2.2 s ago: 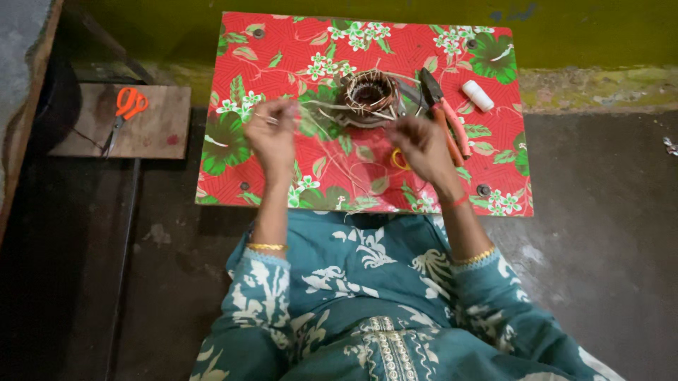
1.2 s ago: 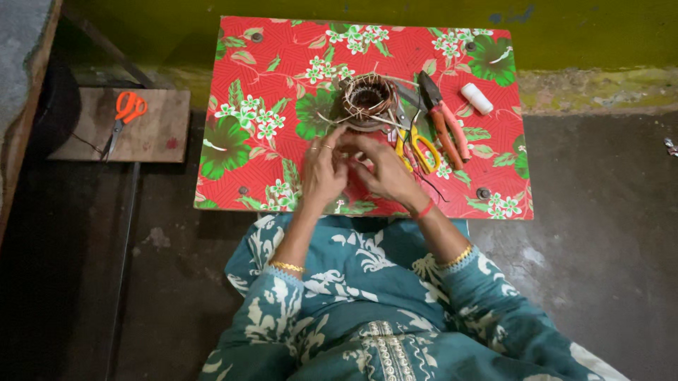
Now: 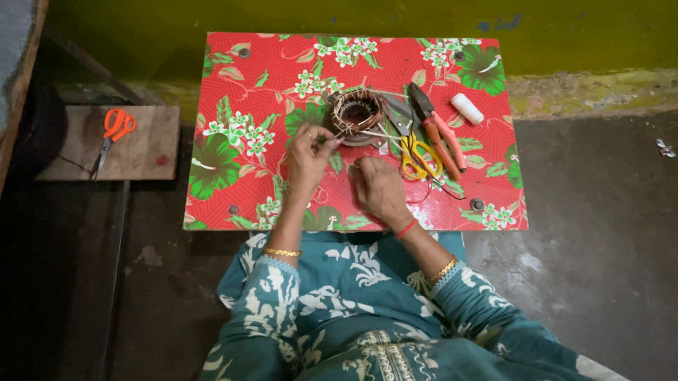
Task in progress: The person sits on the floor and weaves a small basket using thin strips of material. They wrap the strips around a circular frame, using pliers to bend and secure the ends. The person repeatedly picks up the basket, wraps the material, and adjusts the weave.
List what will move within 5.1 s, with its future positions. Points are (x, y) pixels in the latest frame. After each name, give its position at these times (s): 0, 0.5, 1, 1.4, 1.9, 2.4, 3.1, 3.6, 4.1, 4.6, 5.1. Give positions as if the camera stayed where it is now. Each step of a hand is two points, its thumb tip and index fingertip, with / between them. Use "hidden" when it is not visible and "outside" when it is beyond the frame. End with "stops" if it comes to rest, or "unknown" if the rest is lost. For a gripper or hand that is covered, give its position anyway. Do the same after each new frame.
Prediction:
thin cream string: (318, 190) (319, 185) (316, 184) (315, 181) (313, 178) (289, 163) (294, 166) (294, 166) (295, 166) (292, 166) (290, 165)
left hand: (335, 141)/(329, 136) (356, 135)/(341, 104) (347, 131)/(344, 119) (348, 128)/(344, 120) (341, 121)/(343, 117) (347, 134)/(339, 132) (349, 129)/(339, 129) (347, 130)/(339, 129) (347, 127)/(342, 128) (342, 129)/(339, 132) (339, 131)/(336, 131)
right hand: (353, 173)/(360, 168) (362, 162)/(366, 159) (362, 162)/(365, 158) (362, 162)/(365, 159) (363, 162)/(366, 159) (361, 161)/(365, 159) (362, 162)/(365, 158) (363, 160)/(365, 158) (362, 161)/(364, 158) (362, 161)/(365, 158) (360, 140)/(362, 133)

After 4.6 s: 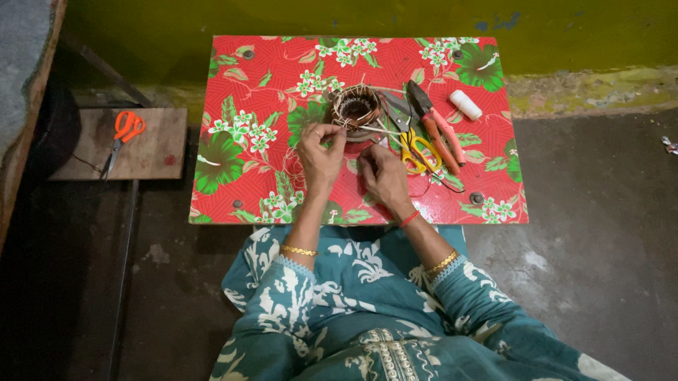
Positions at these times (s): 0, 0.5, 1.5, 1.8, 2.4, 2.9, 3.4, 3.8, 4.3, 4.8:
thin cream string: (293, 166) (291, 165) (289, 167) (288, 166) (288, 166) (290, 167) (338, 116) (347, 113) (352, 139) (354, 113)
left hand: (342, 129)/(339, 131) (340, 130)/(337, 130) (335, 138)/(321, 131) (336, 139)/(322, 136) (337, 139)/(323, 137) (337, 139)/(322, 134) (338, 135)/(328, 104) (342, 114)/(346, 98) (347, 93)/(346, 87) (353, 137)/(330, 134)
right hand: (362, 160)/(366, 157) (360, 139)/(362, 132) (350, 126)/(357, 122) (354, 127)/(356, 123) (355, 121)/(358, 109) (350, 117)/(357, 110) (344, 108)/(348, 107) (351, 85)/(351, 84) (349, 118)/(344, 113) (366, 82)/(359, 83)

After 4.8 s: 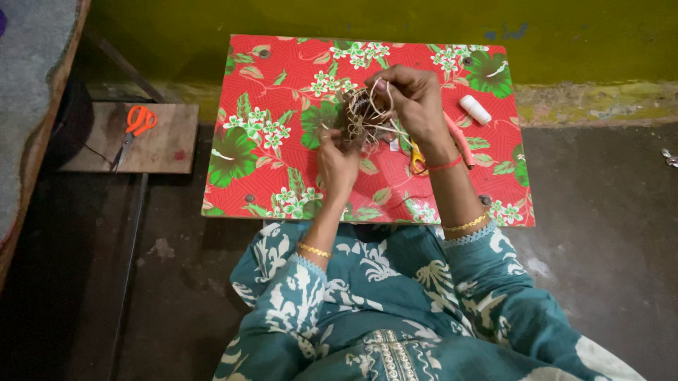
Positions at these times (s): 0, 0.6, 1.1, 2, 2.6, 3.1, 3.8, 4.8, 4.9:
thin cream string: (366, 112) (361, 144) (313, 158) (355, 124) (363, 114) (377, 98) (364, 129) (368, 122) (373, 116)
left hand: (362, 137)/(340, 133) (335, 205)/(339, 198) (58, 215)/(49, 209) (363, 87)/(366, 85) (350, 126)/(344, 113) (367, 123)/(364, 109) (378, 84)/(383, 78) (346, 117)/(352, 110) (352, 108)/(358, 101)
right hand: (379, 82)/(372, 83) (394, 73)/(387, 77) (401, 69)/(397, 80) (372, 111)/(369, 88) (382, 107)/(387, 111) (391, 73)/(391, 83) (359, 126)/(356, 94) (447, 84)/(451, 72) (389, 111)/(393, 78)

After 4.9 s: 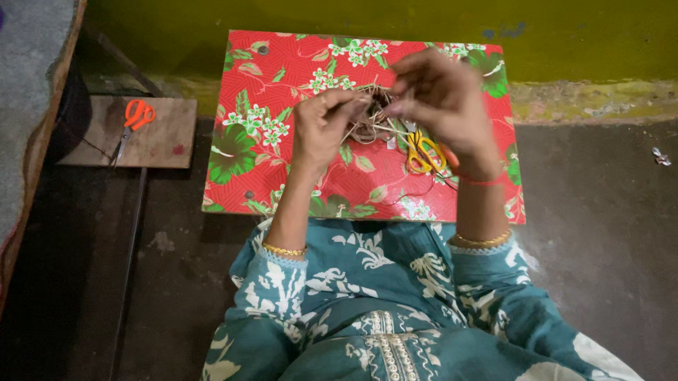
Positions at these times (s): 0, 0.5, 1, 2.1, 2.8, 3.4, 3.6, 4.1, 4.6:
thin cream string: (378, 111) (411, 103) (480, 89) (427, 119) (402, 110) (379, 184) (367, 166) (385, 162) (382, 159)
left hand: (357, 104)/(363, 96) (379, 105)/(364, 56) (358, 110)/(362, 105) (388, 138)/(396, 137) (387, 118)/(390, 119) (385, 186)/(381, 149) (360, 147)/(351, 131) (365, 156)/(375, 142) (366, 160)/(364, 148)
right hand: (396, 107)/(400, 74) (421, 66)/(399, 71) (495, 47)/(462, 52) (442, 84)/(427, 85) (387, 110)/(388, 113) (417, 109)/(413, 100) (415, 128)/(406, 111) (410, 137)/(417, 124) (397, 148)/(405, 133)

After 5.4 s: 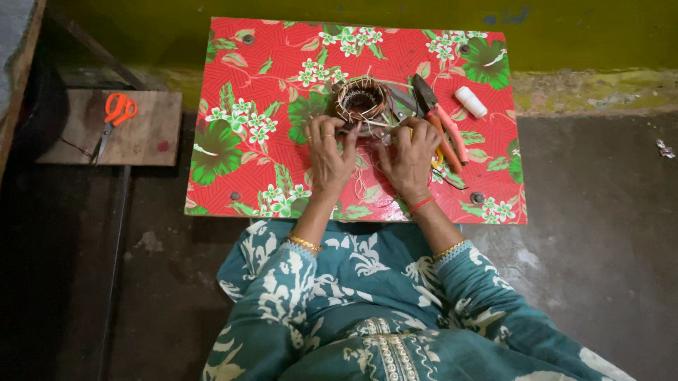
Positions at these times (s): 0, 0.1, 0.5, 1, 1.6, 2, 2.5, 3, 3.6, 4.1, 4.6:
thin cream string: (362, 175) (363, 177) (362, 176) (365, 152) (368, 166) (371, 165) (370, 163) (368, 163) (367, 165) (377, 161) (381, 167)
right hand: (378, 144)/(396, 133) (380, 145)/(397, 134) (387, 143)/(394, 139) (357, 174)/(366, 170) (392, 132)/(401, 129) stops

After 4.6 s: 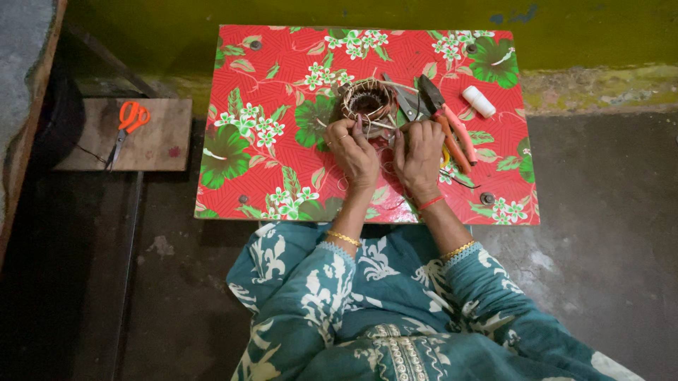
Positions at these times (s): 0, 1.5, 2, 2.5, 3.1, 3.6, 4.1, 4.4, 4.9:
thin cream string: (386, 169) (357, 181) (355, 184) (355, 184) (405, 182) (355, 184) (345, 172) (358, 130) (356, 143)
left hand: (357, 123)/(352, 123) (335, 115)/(329, 121) (334, 116)/(328, 121) (334, 116)/(328, 123) (335, 114)/(328, 123) (336, 115)/(328, 120) (324, 118)/(330, 118) (329, 143)/(346, 135) (317, 155)/(342, 142)
right hand: (397, 132)/(403, 130) (362, 131)/(365, 128) (360, 130)/(368, 125) (359, 131)/(367, 126) (350, 128)/(360, 126) (356, 129)/(364, 123) (356, 136)/(363, 135) (344, 153)/(351, 138) (340, 170)/(338, 153)

